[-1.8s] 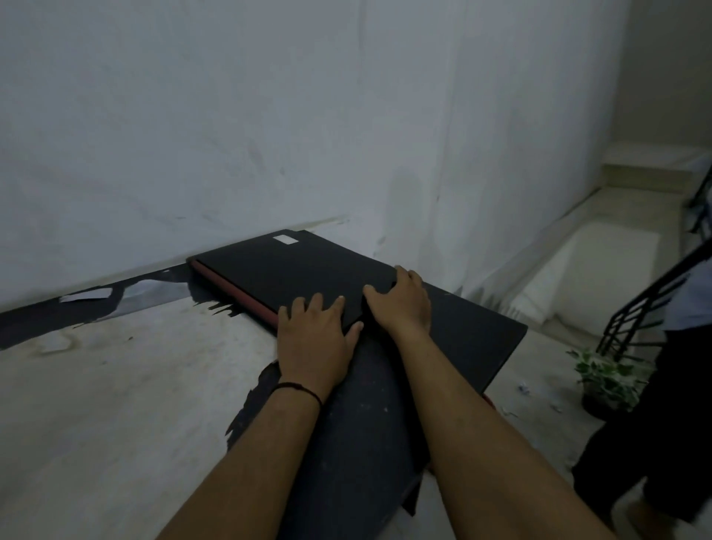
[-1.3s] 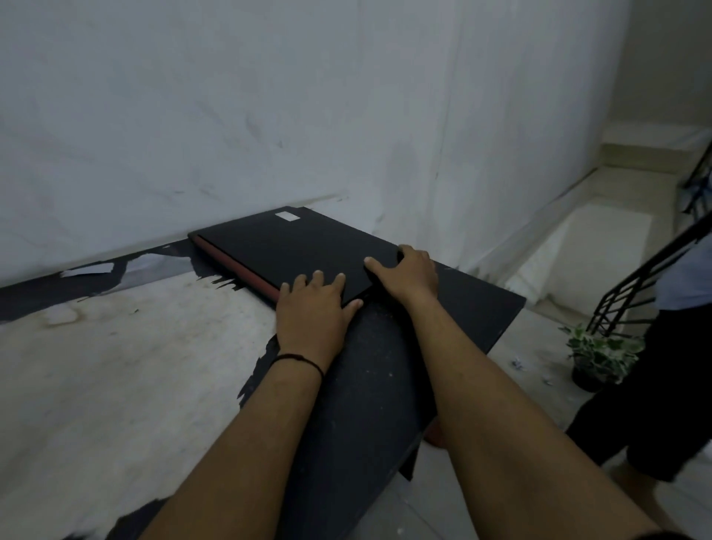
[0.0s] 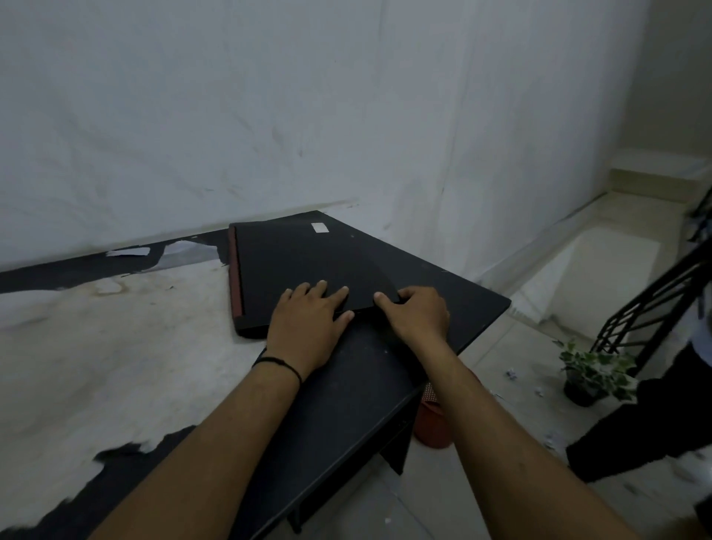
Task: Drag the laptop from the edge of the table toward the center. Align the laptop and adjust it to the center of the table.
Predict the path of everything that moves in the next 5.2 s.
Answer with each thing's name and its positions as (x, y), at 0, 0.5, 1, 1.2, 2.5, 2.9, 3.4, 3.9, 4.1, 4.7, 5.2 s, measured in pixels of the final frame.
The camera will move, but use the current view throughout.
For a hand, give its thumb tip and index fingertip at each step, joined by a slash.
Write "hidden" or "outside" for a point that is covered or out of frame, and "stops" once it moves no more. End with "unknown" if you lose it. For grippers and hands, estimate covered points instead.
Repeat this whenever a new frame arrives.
black laptop with red hinge: (303, 267) (293, 276) (284, 277) (274, 280) (225, 305) (240, 319) (251, 334) (242, 331) (239, 332) (249, 331) (112, 348)
left hand: (351, 310)/(344, 282) (381, 327)/(338, 305) (383, 319)/(350, 280) (364, 331)/(337, 288) (337, 293)/(319, 278) (342, 319)/(330, 284) (280, 369)/(289, 317) (274, 363)/(275, 315) (277, 363)/(276, 312) (230, 385)/(228, 327) (29, 439)/(46, 346)
right hand: (377, 289)/(386, 308) (375, 283)/(378, 309) (365, 273)/(363, 293) (357, 284)/(354, 309) (336, 249)/(353, 244) (363, 266)/(376, 261) (395, 315)/(403, 307) (362, 350)/(368, 288) (346, 345)/(333, 295) (346, 358)/(320, 307) (254, 391)/(219, 348)

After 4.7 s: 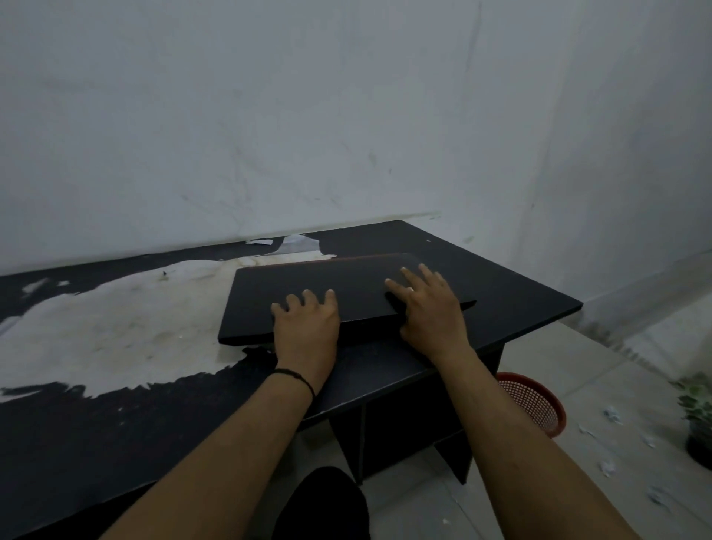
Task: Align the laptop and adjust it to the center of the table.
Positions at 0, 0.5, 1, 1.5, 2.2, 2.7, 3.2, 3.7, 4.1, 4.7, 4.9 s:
black laptop with red hinge: (339, 292) (260, 283) (88, 314) (107, 323) (105, 325) (92, 331) (101, 331) (99, 334) (83, 369) (71, 397) (71, 396)
left hand: (323, 326)/(326, 285) (217, 325)/(229, 275) (30, 373)/(41, 315) (41, 378)/(58, 330) (96, 390)/(78, 345) (91, 397)/(80, 343) (8, 367)/outside outside outside outside outside
right hand: (410, 326)/(393, 283) (339, 331)/(319, 296) (200, 349)/(171, 315) (203, 353)/(178, 321) (156, 370)/(176, 319) (107, 392)/(162, 328) (170, 333)/(219, 316) (203, 330)/(248, 313) (211, 362)/(250, 342) (221, 386)/(252, 368) (227, 386)/(252, 370)

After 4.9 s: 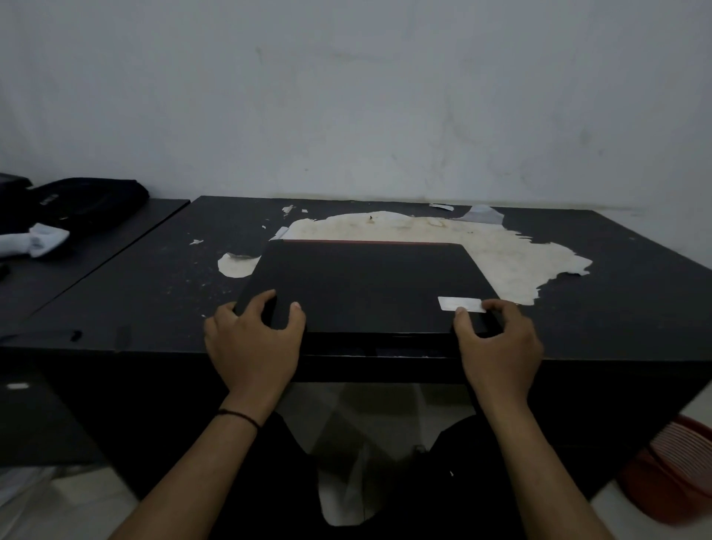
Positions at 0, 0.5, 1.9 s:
left hand: (292, 305)/(272, 295) (292, 307)/(272, 298) (355, 333)/(329, 305)
right hand: (463, 312)/(481, 307) (463, 315)/(475, 302) (396, 339)/(410, 311)

